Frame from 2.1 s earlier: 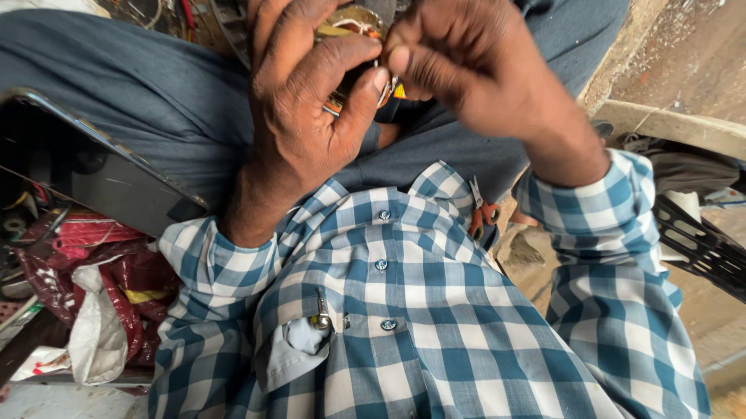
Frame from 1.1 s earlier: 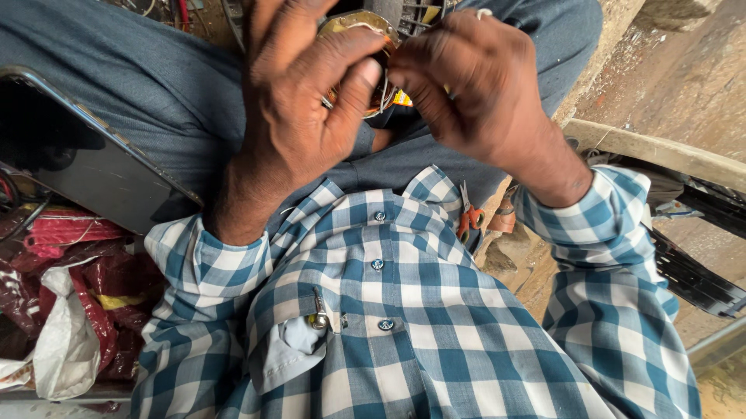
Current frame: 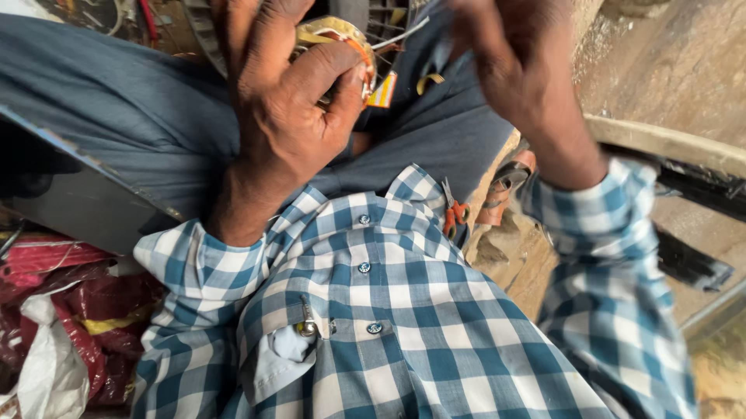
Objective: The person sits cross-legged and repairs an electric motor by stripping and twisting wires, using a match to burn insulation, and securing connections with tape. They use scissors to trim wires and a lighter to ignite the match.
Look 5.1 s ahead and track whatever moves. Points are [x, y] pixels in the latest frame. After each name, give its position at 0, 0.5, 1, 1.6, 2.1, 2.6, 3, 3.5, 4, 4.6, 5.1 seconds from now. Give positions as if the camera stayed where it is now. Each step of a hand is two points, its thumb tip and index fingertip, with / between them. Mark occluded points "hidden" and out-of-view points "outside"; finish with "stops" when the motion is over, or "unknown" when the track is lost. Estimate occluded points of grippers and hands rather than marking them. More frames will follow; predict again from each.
orange and yellow matchbox: [382, 91] [391, 92] [480, 85] [480, 85] [480, 85] [480, 85] [480, 85] [480, 85] [480, 85] [440, 133] [410, 171]
left hand: [354, 71]/[355, 58] [246, 39]/outside [281, 64]/[269, 39] [251, 69]/[249, 63] [88, 53]/[55, 0] [276, 149]/[269, 135] [221, 218]/[205, 201] [294, 106]/[276, 79] [305, 98]/[280, 65] [266, 119]/[238, 88] [399, 189]/[408, 163]
right hand: [469, 8]/[458, 8] [392, 105]/[390, 67] [470, 124]/[496, 63] [406, 112]/[411, 106] [454, 66]/[466, 49] [432, 42]/[432, 28] outside/[544, 5] [378, 102]/[391, 103] [384, 78]/[388, 94] [448, 90]/[460, 56] [431, 133]/[392, 133]

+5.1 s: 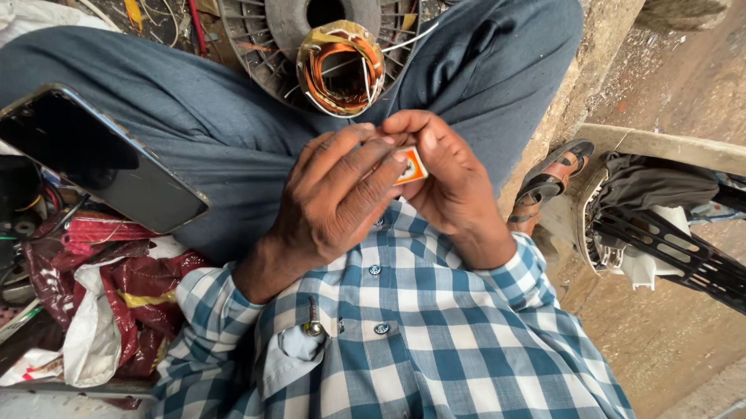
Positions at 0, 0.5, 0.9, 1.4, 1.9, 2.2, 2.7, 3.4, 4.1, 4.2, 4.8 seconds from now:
orange and yellow matchbox: [409, 165] [407, 153] [404, 165] [397, 174] [406, 147] [399, 139] [420, 101] outside [555, 80] [532, 97] [504, 98]
matchstick: hidden hidden hidden hidden [333, 144] [370, 134] [321, 81] [361, 25] [360, 41] [355, 40] [360, 33]
left hand: [398, 183]/[402, 153] [398, 184]/[395, 155] [386, 208]/[395, 190] [395, 207]/[385, 192] [338, 146]/[329, 123] [374, 153]/[365, 144] [313, 95]/[296, 84] [344, 18]/outside [340, 26]/[329, 12] [339, 24]/[325, 13] [344, 16]/[333, 11]
right hand: [431, 127]/[393, 128] [432, 149]/[423, 143] [427, 142]/[409, 148] [426, 147]/[389, 148] [430, 166]/[409, 115] [413, 165]/[410, 124] [436, 130]/[440, 95] [467, 22]/outside [542, 91]/[589, 65] [514, 106]/[552, 77] [411, 96]/[413, 76]

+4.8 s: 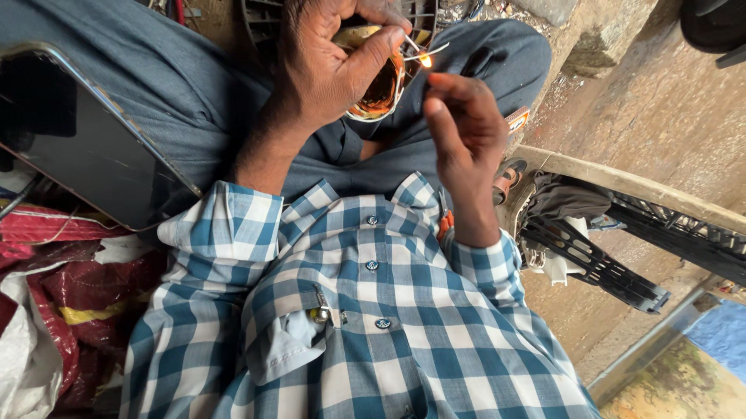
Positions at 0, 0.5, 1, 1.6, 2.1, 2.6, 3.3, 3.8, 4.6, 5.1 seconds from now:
matchstick: [414, 45] [400, 50] [404, 51] [408, 52] [390, 59] [390, 54] hidden hidden hidden hidden
left hand: [400, 27]/[394, 21] [389, 31]/[385, 25] [390, 36]/[389, 35] [396, 43]/[392, 31] [380, 40]/[374, 31] [380, 32]/[378, 35] [368, 40]/[370, 2] [634, 61]/outside [383, 65]/[381, 47] [385, 58]/[382, 62]
right hand: [434, 107]/[437, 90] [478, 104]/[517, 83] [475, 99]/[514, 74] [470, 98]/[511, 75] [469, 99]/[508, 80] [469, 105]/[506, 83] [467, 108]/[504, 87] [466, 112]/[509, 90] [407, 64]/[411, 54] [452, 51]/[457, 21]

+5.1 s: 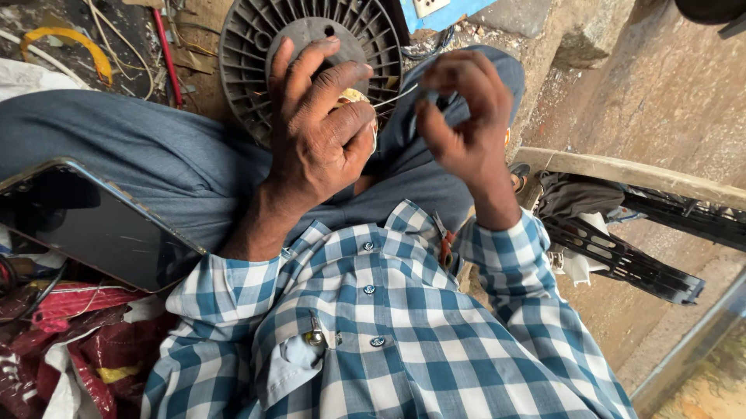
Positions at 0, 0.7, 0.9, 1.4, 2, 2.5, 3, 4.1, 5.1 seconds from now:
left hand: [366, 118]/[364, 121] [364, 117]/[362, 120] [363, 117]/[370, 116] [362, 121]/[356, 118] [357, 120]/[356, 115] [355, 120]/[355, 110] [368, 126]/[370, 109] [366, 110]/[361, 100] [364, 119]/[357, 114]
right hand: [424, 106]/[423, 81] [389, 124]/[393, 114] [397, 115]/[382, 132] [377, 116]/[382, 141] [371, 108]/[370, 136] [368, 129]/[360, 107] [370, 124]/[383, 114] [376, 136]/[369, 112] [368, 138]/[367, 114]

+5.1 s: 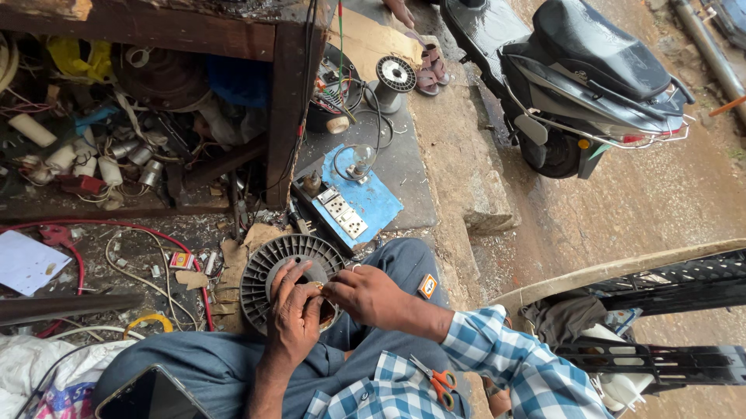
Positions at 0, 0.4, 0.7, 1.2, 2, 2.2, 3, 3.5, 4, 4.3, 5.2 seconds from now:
orange-handled scissors: [438, 378] [438, 378] [438, 378] [438, 378] [438, 372] [438, 365] [343, 319] [343, 316] [341, 311] [340, 312] [427, 367]
right hand: [330, 304]/[325, 289] [328, 292]/[328, 297] [333, 303]/[326, 292] [398, 337]/[392, 325] [447, 397]/[433, 356] [442, 383]/[431, 347] [369, 339]/[338, 316] [367, 334]/[337, 312] [363, 329]/[335, 306] [356, 332]/[334, 307] [431, 370]/[422, 362]

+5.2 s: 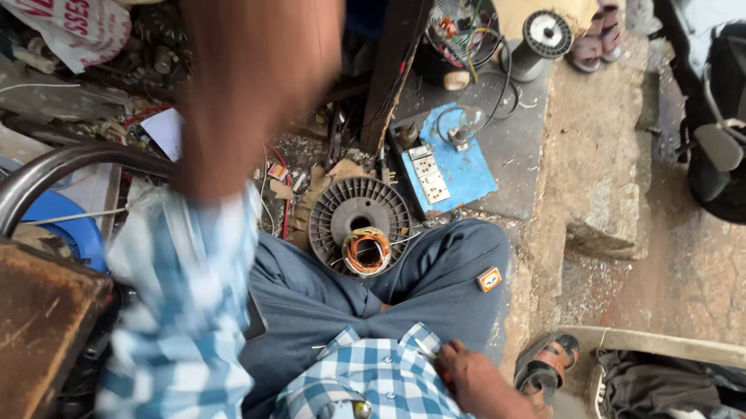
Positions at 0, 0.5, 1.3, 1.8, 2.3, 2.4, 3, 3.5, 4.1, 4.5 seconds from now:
right hand: [446, 375]/[440, 363] [451, 375]/[447, 353] [377, 244]/[381, 244] [383, 239]/[384, 249] [371, 245]/[368, 231] [374, 246]/[370, 233] [373, 248]/[364, 232] [379, 243]/[383, 247] [367, 254]/[368, 245] [372, 257]/[376, 252]

